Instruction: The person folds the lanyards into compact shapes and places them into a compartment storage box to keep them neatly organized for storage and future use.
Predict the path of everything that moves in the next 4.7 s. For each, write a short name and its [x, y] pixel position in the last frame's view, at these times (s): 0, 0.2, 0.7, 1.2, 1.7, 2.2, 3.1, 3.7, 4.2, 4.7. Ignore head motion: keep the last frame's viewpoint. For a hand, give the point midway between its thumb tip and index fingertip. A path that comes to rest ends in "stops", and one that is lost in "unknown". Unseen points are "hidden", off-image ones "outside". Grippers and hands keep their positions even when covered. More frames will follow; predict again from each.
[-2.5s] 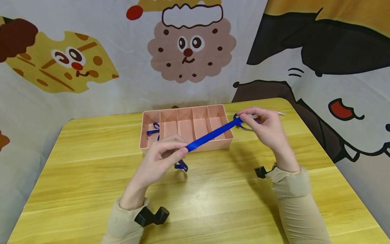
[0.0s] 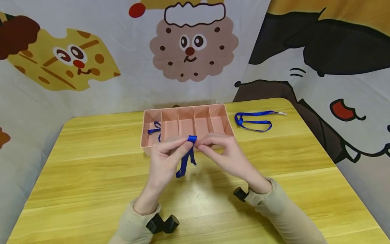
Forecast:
blue lanyard with white clip: [188, 152] [189, 151] [191, 155] [190, 159] [188, 157] [202, 152] [209, 140] [209, 139] [211, 138] [213, 139]
left hand: [191, 141] [192, 140] [195, 141] [196, 144] [194, 141] [199, 135] [213, 146] [211, 144] [214, 145] [217, 148]
right hand: [198, 148] [197, 150] [194, 153] [194, 154] [190, 158] [205, 144] [214, 125] [213, 126] [216, 124] [219, 122]

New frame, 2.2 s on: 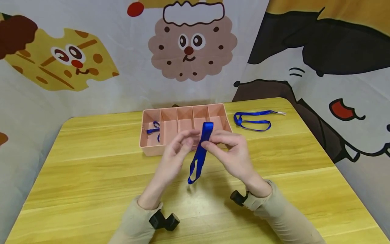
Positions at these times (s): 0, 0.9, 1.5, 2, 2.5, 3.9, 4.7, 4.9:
blue lanyard with white clip: [201, 152] [208, 140] [208, 139] [210, 138] [212, 139] [212, 136] stops
left hand: [197, 135] [212, 146] [210, 144] [213, 145] [216, 148] [215, 148] stops
right hand: [204, 144] [213, 125] [212, 126] [215, 124] [218, 122] [217, 123] [215, 122] [218, 118]

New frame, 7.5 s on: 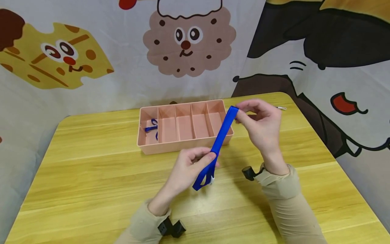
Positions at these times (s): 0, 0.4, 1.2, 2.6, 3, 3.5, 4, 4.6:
blue lanyard with white clip: [217, 146] [217, 141] [218, 136] [207, 145] [189, 142] [178, 146] [174, 150] [176, 150]
left hand: [219, 156] [217, 155] [211, 151] [207, 155] [191, 147] [176, 140] [175, 135] [178, 133]
right hand: [238, 108] [239, 106] [243, 107] [223, 115] [210, 128] [193, 145] [184, 157] [186, 144]

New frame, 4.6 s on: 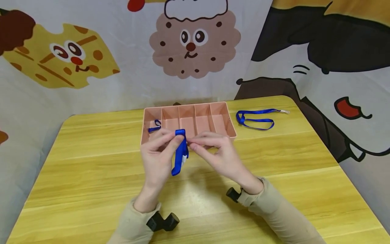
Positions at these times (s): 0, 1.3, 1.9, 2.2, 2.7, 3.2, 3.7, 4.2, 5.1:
blue lanyard with white clip: [181, 150] [197, 139] [199, 137] [202, 140] [203, 139] [204, 140] [202, 140] [200, 143] [199, 144]
left hand: [183, 134] [195, 137] [200, 141] [203, 143] [204, 144] [206, 144] [202, 143] [201, 142] [198, 141]
right hand: [190, 145] [201, 139] [202, 136] [205, 136] [206, 133] [207, 133] [208, 132] [205, 134] [204, 136]

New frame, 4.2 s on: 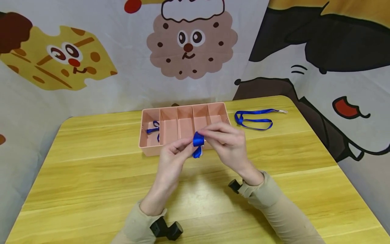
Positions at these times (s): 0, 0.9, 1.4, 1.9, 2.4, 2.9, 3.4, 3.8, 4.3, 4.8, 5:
blue lanyard with white clip: [198, 144] [196, 144] [195, 146] [190, 138] [191, 138] [191, 138] [192, 138] [191, 138] [190, 138] [187, 137] [186, 136]
left hand: [199, 142] [196, 141] [196, 142] [188, 136] [188, 134] [188, 135] [189, 135] [189, 136] [189, 134] [186, 133] [185, 132]
right hand: [202, 134] [201, 136] [199, 139] [196, 134] [196, 134] [196, 134] [196, 135] [195, 137] [194, 136] [195, 133] [202, 126]

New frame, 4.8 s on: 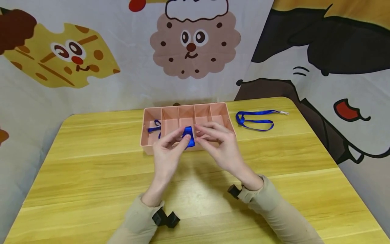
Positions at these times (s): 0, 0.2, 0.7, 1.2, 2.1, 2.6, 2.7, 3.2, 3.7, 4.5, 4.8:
blue lanyard with white clip: [189, 136] [188, 136] [184, 134] [179, 132] [174, 130] [159, 126] [159, 125] [153, 114] [152, 99] [169, 106] [173, 112]
left hand: [188, 132] [187, 132] [183, 130] [178, 127] [172, 125] [157, 121] [157, 120] [153, 109] [154, 94] [171, 101] [175, 107]
right hand: [197, 133] [204, 126] [227, 117] [233, 121] [231, 124] stops

